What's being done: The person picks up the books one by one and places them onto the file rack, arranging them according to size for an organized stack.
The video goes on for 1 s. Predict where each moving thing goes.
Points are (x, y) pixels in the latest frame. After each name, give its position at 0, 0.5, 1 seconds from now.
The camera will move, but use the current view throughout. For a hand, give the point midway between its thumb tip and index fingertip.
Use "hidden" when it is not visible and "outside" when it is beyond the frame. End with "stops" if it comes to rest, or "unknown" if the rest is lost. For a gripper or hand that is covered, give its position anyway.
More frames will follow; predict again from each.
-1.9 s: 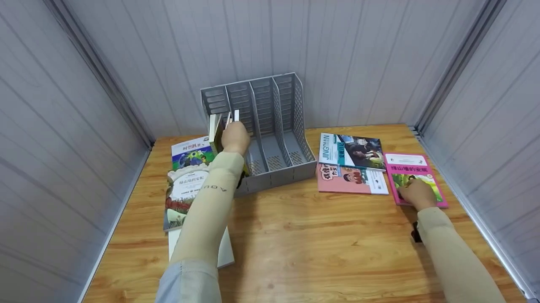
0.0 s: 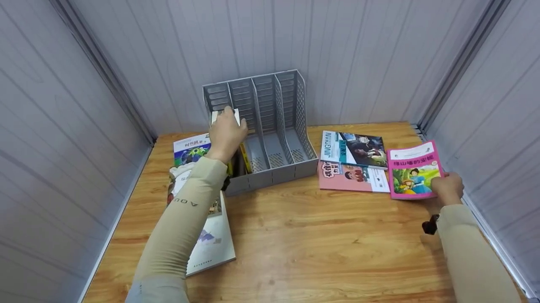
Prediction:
magenta storybook: (416, 172) (415, 146) (386, 135)
left hand: (236, 116) (241, 113) (262, 125)
right hand: (439, 179) (432, 154) (408, 144)

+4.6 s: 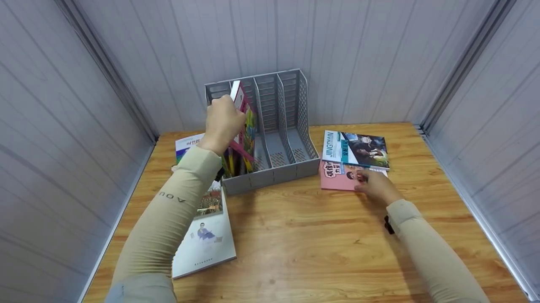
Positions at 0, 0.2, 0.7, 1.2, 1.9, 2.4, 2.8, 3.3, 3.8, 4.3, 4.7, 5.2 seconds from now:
magenta storybook: (244, 126) (248, 129) (253, 136) (254, 138) (265, 140) (261, 141) (265, 155) (265, 141) stops
light pink cartoon book: (351, 176) (351, 176) (351, 176) (353, 176) (352, 177) (352, 177) (352, 175) (352, 165) (350, 158) (343, 148) (334, 141) (315, 149)
left hand: (233, 110) (240, 112) (248, 117) (249, 116) (245, 116) (247, 121) (247, 116) (259, 112) (267, 125) (277, 136) (290, 137) (300, 136)
right hand: (353, 178) (353, 181) (353, 182) (353, 182) (357, 185) (356, 185) (358, 185) (358, 167) (363, 160) (359, 153) (352, 149) (339, 157)

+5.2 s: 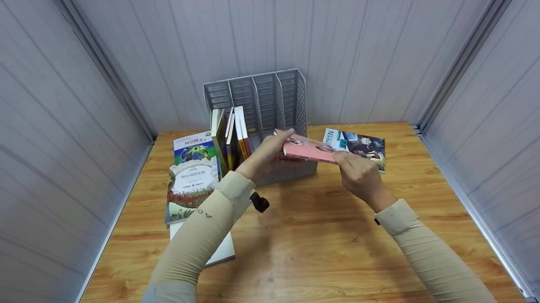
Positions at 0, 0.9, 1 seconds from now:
light pink cartoon book: (310, 148) (301, 136) (298, 134)
left hand: (295, 134) (281, 124) (277, 121)
right hand: (333, 156) (322, 156) (325, 156)

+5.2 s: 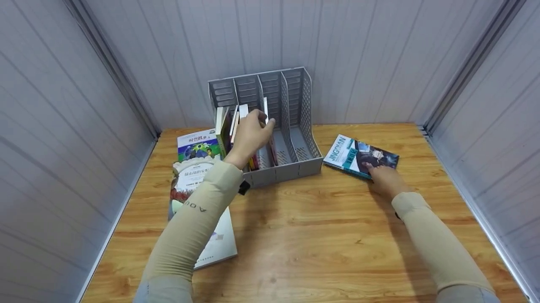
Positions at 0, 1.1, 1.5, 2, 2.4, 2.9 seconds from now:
light pink cartoon book: (270, 135) (273, 122) stops
teal and white JINGDIAN book: (361, 159) (353, 143) (341, 135) (326, 146) (318, 141) (306, 125)
left hand: (268, 118) (297, 153) (296, 138) (299, 133) (293, 130) (282, 113)
right hand: (367, 175) (373, 155) (367, 153) (351, 158) (345, 160) (341, 156)

